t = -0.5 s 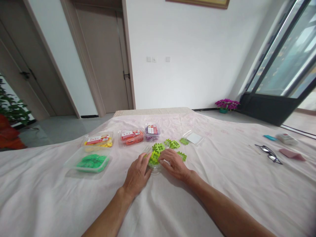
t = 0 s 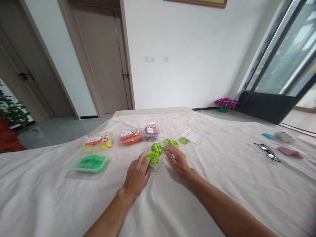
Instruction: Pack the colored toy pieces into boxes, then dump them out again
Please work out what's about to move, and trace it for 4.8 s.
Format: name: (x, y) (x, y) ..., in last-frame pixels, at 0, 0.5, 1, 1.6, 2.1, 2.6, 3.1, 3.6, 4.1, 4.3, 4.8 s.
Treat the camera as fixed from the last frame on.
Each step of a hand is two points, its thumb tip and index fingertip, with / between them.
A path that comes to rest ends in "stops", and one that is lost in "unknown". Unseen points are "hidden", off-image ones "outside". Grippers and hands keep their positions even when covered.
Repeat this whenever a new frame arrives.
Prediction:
clear plastic box for lime gears: (155, 161) (156, 160) (161, 163) (161, 164) (161, 163) (160, 163) (161, 163) (160, 160) stops
lime green toy gear: (157, 148) (158, 148) (163, 150) (163, 151) (163, 150) hidden hidden hidden hidden hidden hidden
lime green toy gear: (184, 155) (179, 154) (177, 143) (177, 143) (172, 141) (162, 150) (162, 150) (162, 148) (161, 149) (161, 149) hidden
lime green toy gear: (174, 144) (174, 144) hidden hidden hidden hidden hidden (173, 145) (173, 145) (175, 141) (165, 145)
left hand: (147, 167)/(151, 160) (146, 168)/(152, 158) (150, 170)/(157, 162) (149, 170)/(158, 162) (150, 170)/(157, 162) (150, 170)/(157, 162) (150, 170)/(157, 162) (145, 167)/(153, 158) stops
right hand: (167, 151)/(162, 150) (177, 157)/(176, 150) (176, 147)/(176, 140) (177, 145)/(176, 140) (170, 144)/(170, 138) (166, 149)/(162, 152) (169, 146)/(164, 143) (174, 150)/(175, 145) (178, 144)/(178, 146) (179, 141)/(177, 139) (170, 147)/(163, 145)

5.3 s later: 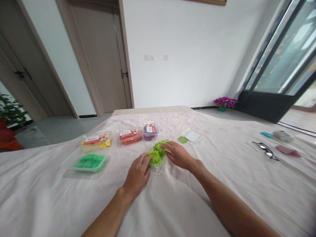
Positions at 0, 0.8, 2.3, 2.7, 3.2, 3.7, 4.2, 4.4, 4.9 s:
right hand: (166, 152)/(160, 149) (171, 154)/(163, 156) (164, 147)/(168, 154) (172, 142)/(169, 141) (174, 148)/(174, 145) (173, 151)/(167, 145) (173, 149)/(169, 146) (173, 149)/(170, 146) (174, 148)/(174, 145)

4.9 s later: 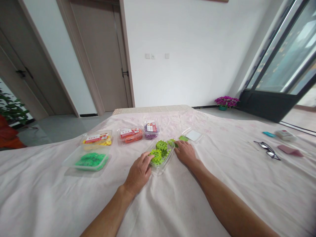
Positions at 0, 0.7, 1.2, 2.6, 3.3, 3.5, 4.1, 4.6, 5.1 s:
lime green toy gear: (172, 142) (179, 138) (171, 132) (158, 155) stops
lime green toy gear: (183, 138) (183, 138) (183, 138) (183, 138) (183, 138) (184, 138) (186, 137) (182, 138) (177, 143)
right hand: (175, 147)/(175, 144) (182, 142)/(181, 138) (174, 137)/(173, 132) (164, 149)/(162, 149) (168, 146)/(164, 145) (182, 143)/(178, 140) (190, 145)/(188, 142) (182, 143)/(181, 140) (177, 146)/(178, 146)

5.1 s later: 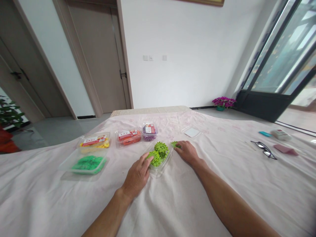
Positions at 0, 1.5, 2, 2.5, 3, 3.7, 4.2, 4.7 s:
lime green toy gear: (175, 144) (159, 149) stops
right hand: (176, 147)/(176, 147) (163, 157)/(160, 158) (164, 157)/(159, 157) (163, 155)/(159, 153) stops

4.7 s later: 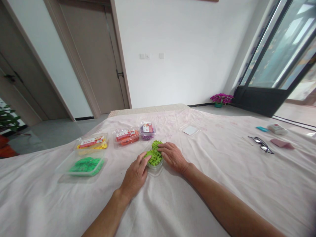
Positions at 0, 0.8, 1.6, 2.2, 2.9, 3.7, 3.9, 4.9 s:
clear plastic box for lime gears: (155, 160) (155, 160) (157, 160) (154, 159) (150, 159) (152, 163) (152, 163) (159, 168)
clear lid with label: (189, 130) (189, 130) (189, 130) (189, 130) (188, 131) (151, 153) (151, 154) (159, 160)
lime green toy gear: (157, 147) (157, 148) (159, 150) (158, 153) (152, 153) hidden hidden hidden
left hand: (144, 168)/(152, 157) (144, 168)/(152, 157) (143, 167)/(151, 158) (141, 166)/(146, 154) (144, 164)/(141, 149) (136, 157)/(134, 146) (135, 155)/(134, 147) unknown
right hand: (162, 153)/(156, 151) (162, 153)/(156, 151) (167, 147)/(162, 142) (185, 141)/(185, 133) (187, 137)/(185, 136) (168, 148)/(166, 145) (168, 150)/(165, 146) (165, 146)/(163, 149)

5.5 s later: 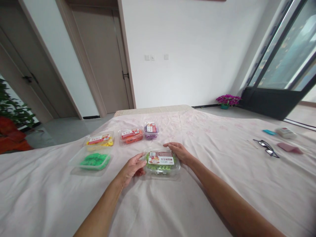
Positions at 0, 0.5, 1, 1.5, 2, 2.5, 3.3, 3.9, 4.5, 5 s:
clear plastic box for lime gears: (161, 167) (163, 164) (177, 152) (177, 150) (191, 144) (191, 144) (194, 137) stops
clear lid with label: (161, 159) (163, 154) (177, 144) (177, 143) (192, 138) (191, 137) (195, 132) stops
box of purple pieces: (151, 130) (151, 130) (151, 130) (151, 130) (151, 130) (151, 130) (150, 130) (162, 129) (175, 128) (177, 124)
left hand: (147, 161)/(146, 154) (137, 160)/(137, 153) (144, 168)/(149, 164) (146, 170)/(151, 166) (145, 172)/(150, 168) (146, 172)/(151, 170) (146, 172)/(152, 171) unknown
right hand: (167, 145)/(164, 147) (173, 146)/(173, 152) (187, 146)/(186, 143) (189, 145)/(188, 141) (194, 145)/(192, 142) (185, 149)/(183, 140) (158, 134)/(154, 132) unknown

